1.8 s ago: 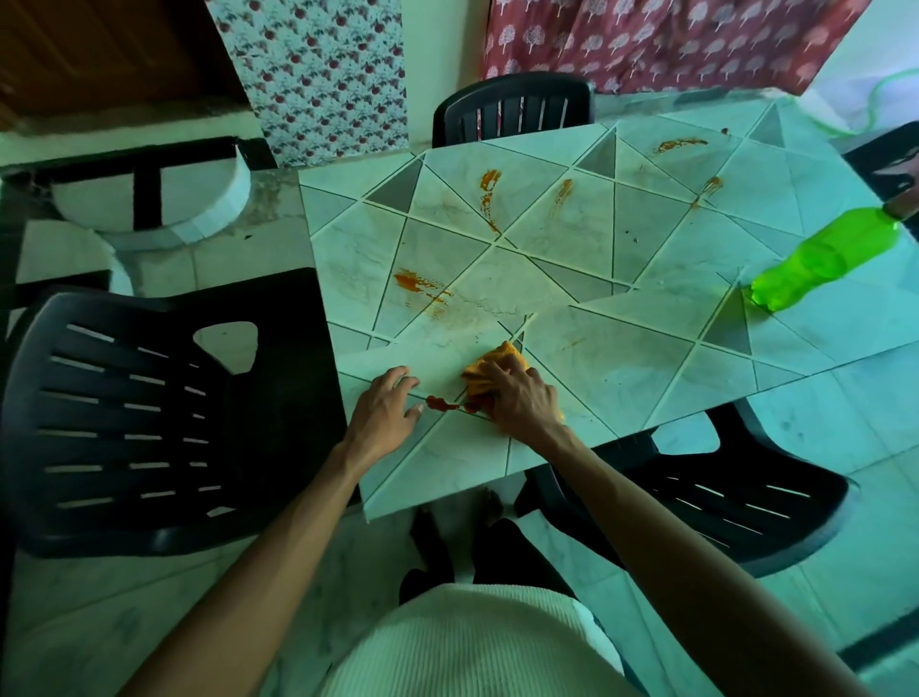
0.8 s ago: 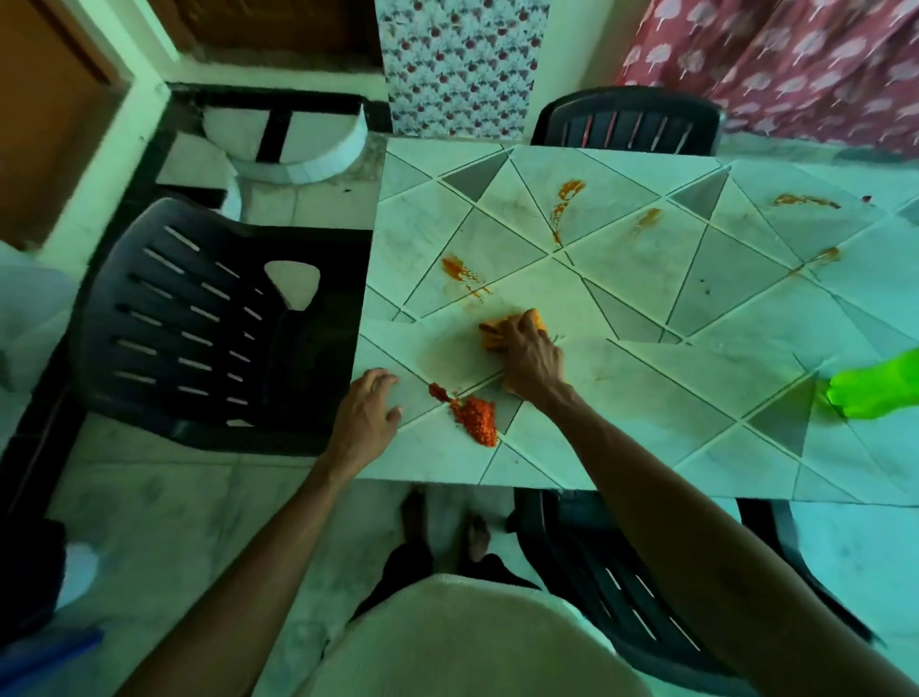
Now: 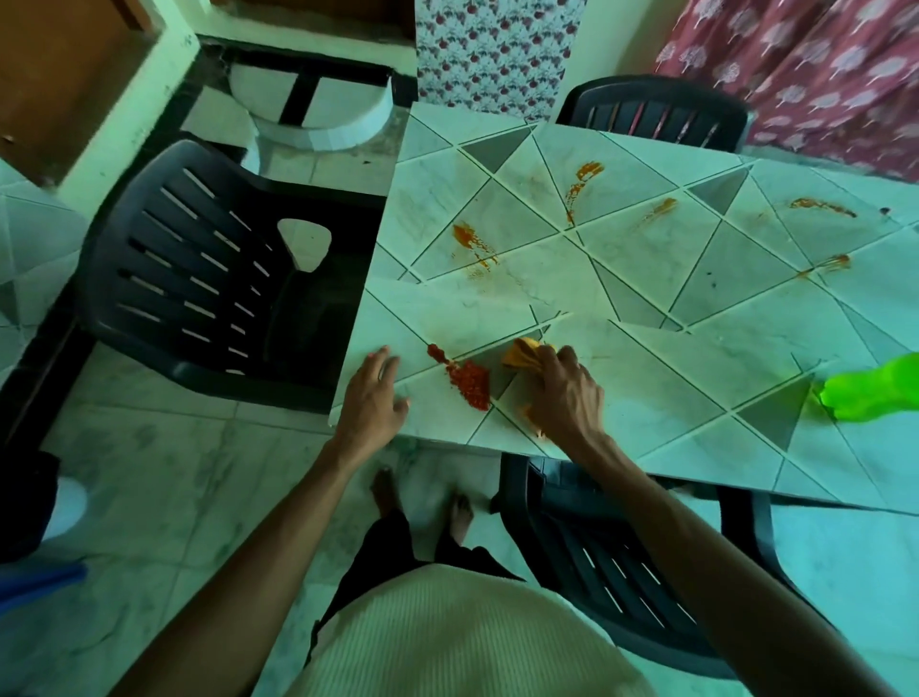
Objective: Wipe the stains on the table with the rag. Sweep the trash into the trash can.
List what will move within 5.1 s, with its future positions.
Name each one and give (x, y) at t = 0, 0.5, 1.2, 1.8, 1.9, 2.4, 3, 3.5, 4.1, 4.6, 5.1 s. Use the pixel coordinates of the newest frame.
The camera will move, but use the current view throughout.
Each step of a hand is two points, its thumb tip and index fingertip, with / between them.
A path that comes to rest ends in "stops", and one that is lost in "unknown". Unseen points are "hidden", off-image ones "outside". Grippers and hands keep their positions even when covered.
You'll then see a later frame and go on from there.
orange rag: (531, 366) (483, 382) (459, 372) (506, 376) (527, 370) (474, 354) (291, 374) outside outside outside outside
trash can with black liner: (29, 506) (29, 506) (29, 506) (29, 506) (29, 506) (29, 506) (29, 506) (29, 506) (29, 506) (30, 504) (60, 493)
clump of red food scraps: (470, 381) (463, 375) (454, 383) (446, 390) stops
left hand: (408, 398)/(395, 357) (405, 379)/(394, 355) (399, 381)/(392, 356) (396, 377)/(392, 355) (395, 376)/(392, 356) (396, 388)/(394, 363) (189, 413)/(198, 401) outside outside outside outside
right hand: (539, 390)/(547, 354) (494, 365)/(503, 366) (454, 359)/(461, 350) (517, 350)/(510, 335) (538, 342)/(533, 326) (479, 356)/(477, 333) (275, 366)/(298, 346) outside outside outside outside

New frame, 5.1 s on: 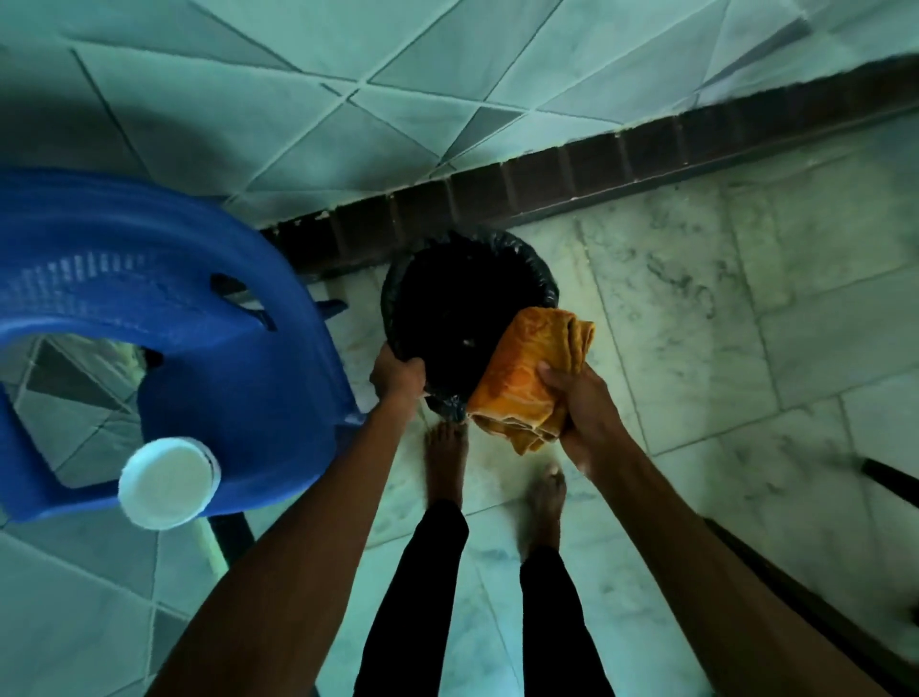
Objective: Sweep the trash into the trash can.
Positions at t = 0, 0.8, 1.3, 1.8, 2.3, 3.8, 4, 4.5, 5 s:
trash can with black liner: (465, 316) outside outside outside outside outside outside outside outside

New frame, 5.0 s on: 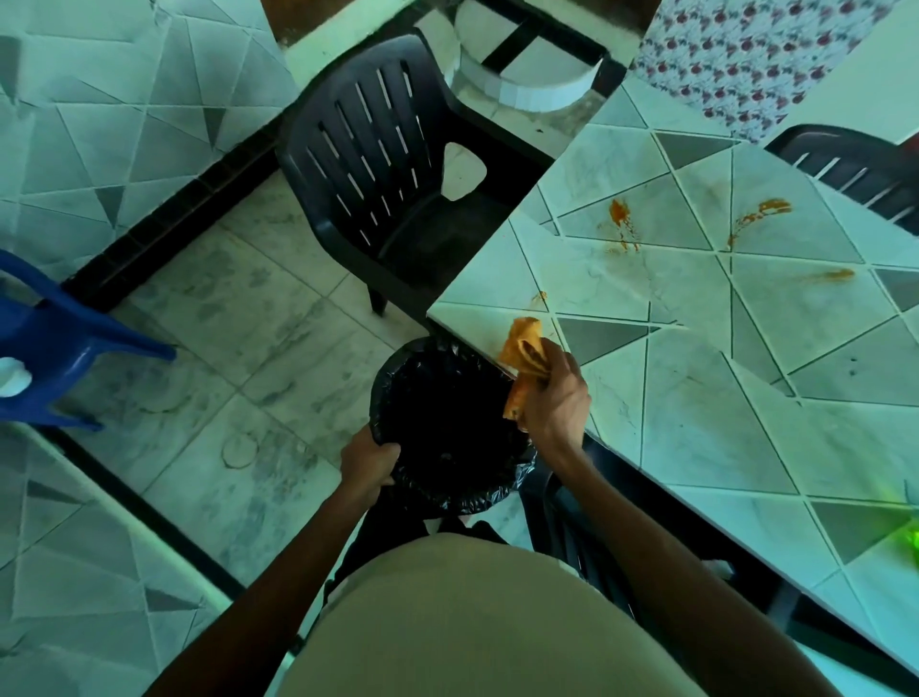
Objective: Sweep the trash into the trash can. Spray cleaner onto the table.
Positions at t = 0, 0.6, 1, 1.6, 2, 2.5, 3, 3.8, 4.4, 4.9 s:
orange rag: (524, 365) (486, 339) (435, 356) (315, 329) (223, 246) (89, 154) (129, 217) (129, 229) (31, 122) (83, 124)
trash can with black liner: (452, 425) (436, 416) (408, 403) (273, 349) (175, 257) (60, 182) (123, 234) (142, 272) stops
left hand: (392, 451)/(386, 427) (375, 434)/(368, 411) (343, 409)/(347, 392) (214, 364)/(211, 349) (119, 284)/(110, 278) (13, 215)/outside (87, 256)/(88, 264) (120, 286)/(100, 306) outside/(7, 115) (49, 81)/(66, 88)
right hand: (542, 376)/(541, 343) (488, 366)/(496, 333) (463, 365)/(443, 329) (333, 324)/(328, 297) (233, 237)/(223, 218) (78, 141)/(85, 132) (140, 212)/(128, 203) (137, 226)/(127, 219) (22, 101)/(51, 121) (112, 130)/(127, 135)

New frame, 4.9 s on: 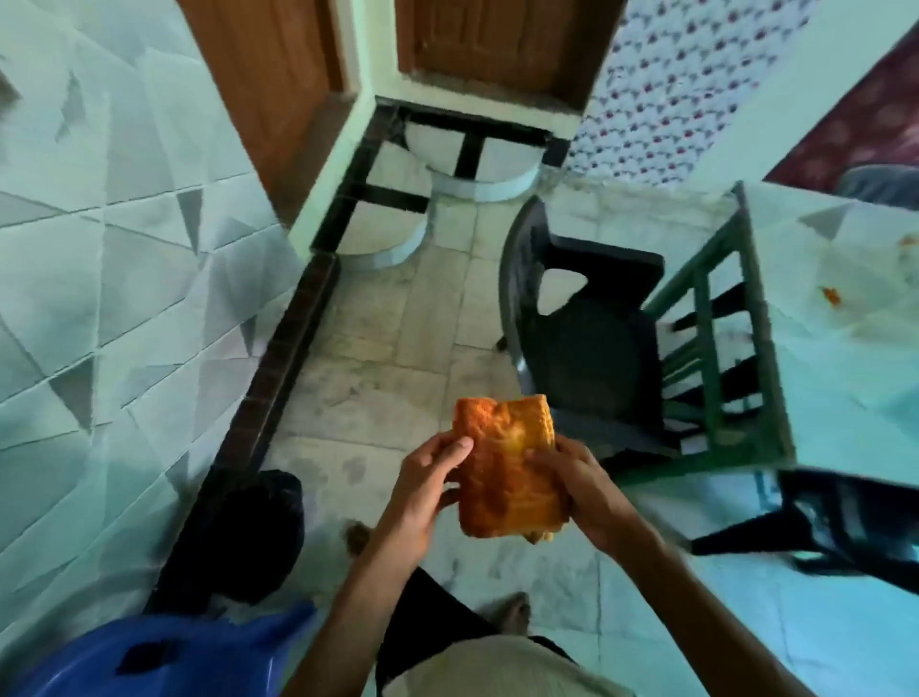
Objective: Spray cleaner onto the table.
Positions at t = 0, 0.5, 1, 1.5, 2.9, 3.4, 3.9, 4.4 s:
orange rag: (507, 467) (872, 549) outside outside outside outside outside outside
left hand: (474, 443)/(478, 440) (911, 518)/(916, 519) outside outside outside outside outside outside
right hand: (526, 456)/(519, 449) outside outside outside outside outside outside outside

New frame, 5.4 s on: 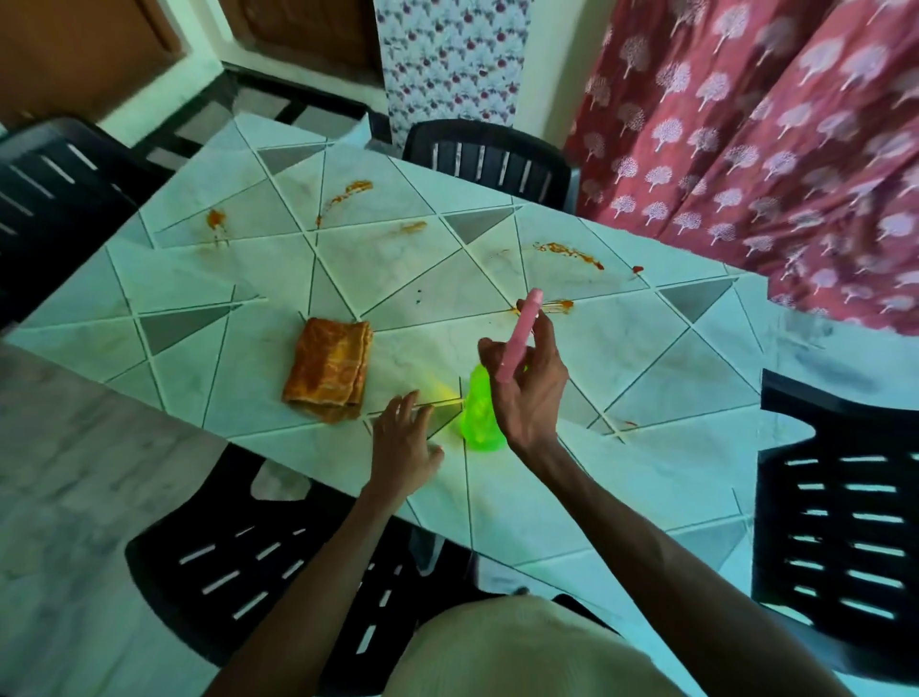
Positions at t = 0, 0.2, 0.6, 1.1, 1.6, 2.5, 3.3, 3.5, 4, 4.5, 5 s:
green spray bottle with pink nozzle: (491, 395) (536, 395) (692, 459) (736, 433) (681, 405) (525, 341) (581, 346) (641, 368) (719, 453) (657, 449) (554, 424)
left hand: (436, 459)/(427, 419) (467, 428)/(465, 396) (596, 388)/(588, 342) (592, 400)/(611, 346) (597, 388)/(609, 339) (484, 288)/(474, 262) (568, 277)/(561, 266) (628, 306)/(623, 289) (680, 367)/(658, 330) (610, 359)/(563, 313) (502, 332)/(453, 290)
right hand: (488, 336)/(519, 311) (583, 308)/(592, 296) (740, 357)/(733, 348) (804, 348)/(801, 331) (737, 318)/(726, 300) (547, 251)/(539, 244) (607, 276)/(611, 257) (688, 294)/(688, 286) (779, 365)/(752, 379) (690, 361)/(687, 336) (577, 334)/(571, 312)

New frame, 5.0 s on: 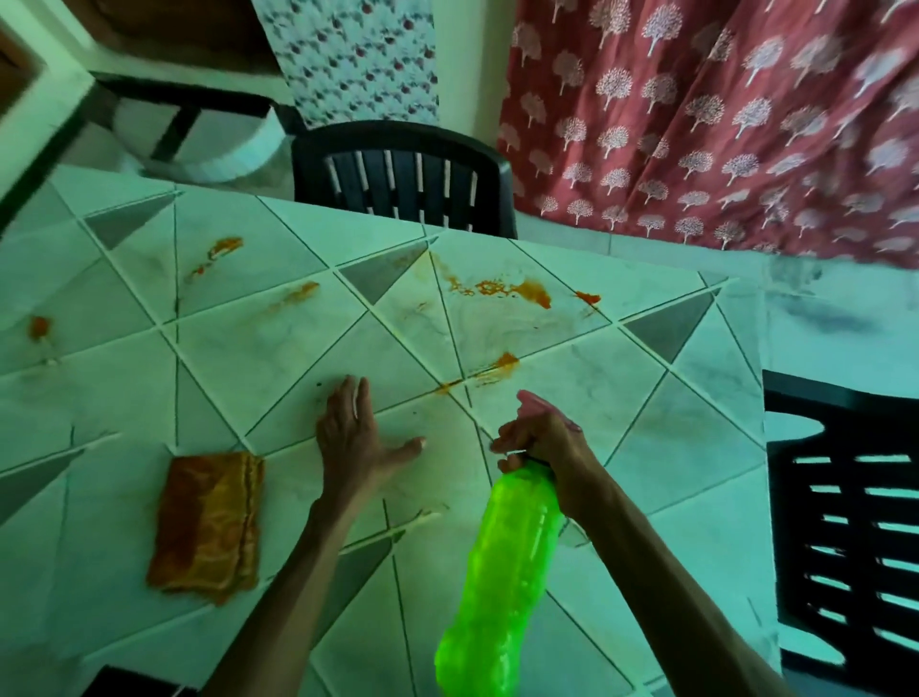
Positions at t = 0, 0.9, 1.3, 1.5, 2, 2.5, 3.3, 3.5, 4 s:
green spray bottle with pink nozzle: (507, 563) (410, 585) (522, 634) (604, 685) outside outside outside outside outside
left hand: (425, 439)/(360, 378) (355, 470)/(291, 434) (451, 500)/(399, 438) (540, 534)/(482, 450) (621, 601)/(576, 500) (546, 618)/(469, 528) (371, 632)/(306, 559) (355, 644)/(278, 584) outside/(224, 638)
right hand: (520, 439)/(511, 397) (395, 443)/(389, 416) (537, 496)/(539, 448) (627, 552)/(635, 492) (798, 667)/(785, 603) (714, 683)/(701, 600) (414, 635)/(406, 562) (371, 667)/(367, 605) (352, 694)/(333, 654)

